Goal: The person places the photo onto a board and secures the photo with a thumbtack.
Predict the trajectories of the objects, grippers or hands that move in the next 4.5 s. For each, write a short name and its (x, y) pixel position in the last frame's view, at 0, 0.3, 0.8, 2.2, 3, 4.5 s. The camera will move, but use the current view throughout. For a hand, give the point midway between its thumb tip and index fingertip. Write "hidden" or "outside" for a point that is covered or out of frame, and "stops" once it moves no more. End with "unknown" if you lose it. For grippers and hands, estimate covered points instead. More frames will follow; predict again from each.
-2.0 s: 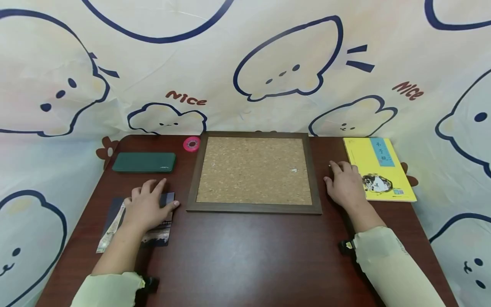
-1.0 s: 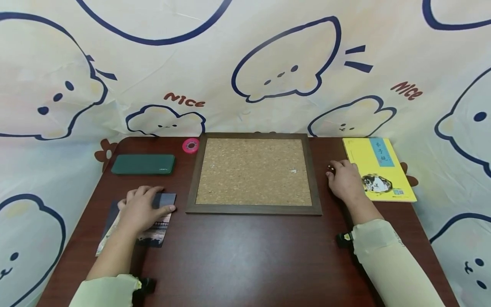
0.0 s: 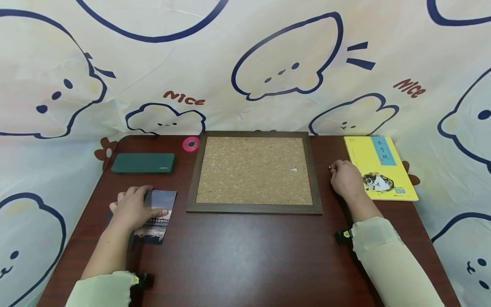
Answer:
sunset bridge photo: (155, 219) (155, 219) (157, 219) (169, 201) (190, 184) (215, 166)
small metal thumbtack: (331, 166) (330, 167) (329, 168) (321, 166) (305, 161) (271, 158)
left hand: (155, 199) (156, 198) (149, 189) (153, 174) (170, 169) (196, 150)
right hand: (328, 169) (328, 169) (330, 170) (318, 166) (302, 162) (266, 159)

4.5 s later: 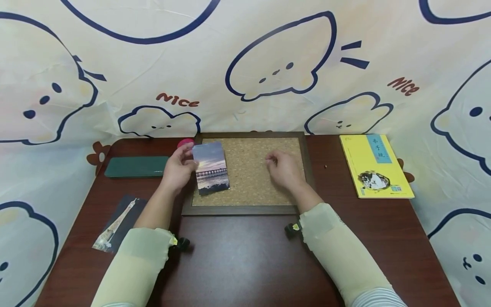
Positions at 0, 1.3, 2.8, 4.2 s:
sunset bridge photo: (211, 168) (219, 171) stops
small metal thumbtack: (267, 159) (246, 158) (221, 152) (221, 153)
left hand: (191, 153) (205, 156) (208, 159) (208, 159)
right hand: (262, 160) (241, 159) (218, 152) (218, 151)

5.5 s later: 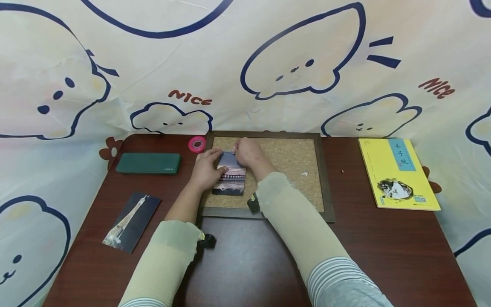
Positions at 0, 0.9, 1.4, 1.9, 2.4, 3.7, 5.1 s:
left hand: (219, 159) (219, 158) (221, 159) (222, 160) (221, 162) (200, 187) (147, 203)
right hand: (230, 151) (228, 157) (227, 158) (234, 157) (253, 162) (301, 178) (336, 175)

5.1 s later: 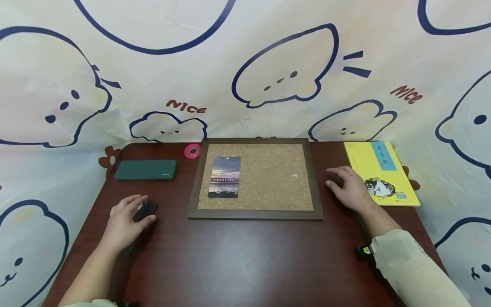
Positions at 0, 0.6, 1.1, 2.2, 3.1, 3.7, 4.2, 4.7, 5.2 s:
dark tower photo: (143, 211) (136, 215) (136, 214) (147, 212) (168, 201) (187, 192) (200, 186) (216, 180) (231, 178)
small metal thumbtack: (329, 173) (329, 173) (328, 172) (327, 173) (318, 169) (311, 166) (303, 164) (296, 164) (289, 163)
left hand: (145, 205) (132, 211) (130, 212) (139, 200) (155, 184) (171, 180) (185, 175) (202, 173) (217, 171)
right hand: (323, 176) (325, 171) (324, 172) (323, 172) (315, 169) (307, 166) (299, 165) (292, 165) (285, 163)

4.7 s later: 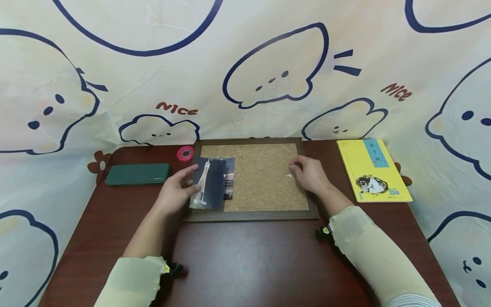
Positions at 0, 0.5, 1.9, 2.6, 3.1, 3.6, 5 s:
dark tower photo: (209, 183) (224, 180) (259, 179) stops
small metal thumbtack: (290, 164) (282, 163) (266, 158) (260, 158) (257, 160) stops
left hand: (195, 176) (211, 173) (245, 173) stops
right hand: (286, 164) (279, 163) (262, 159) (256, 158) (253, 161) stops

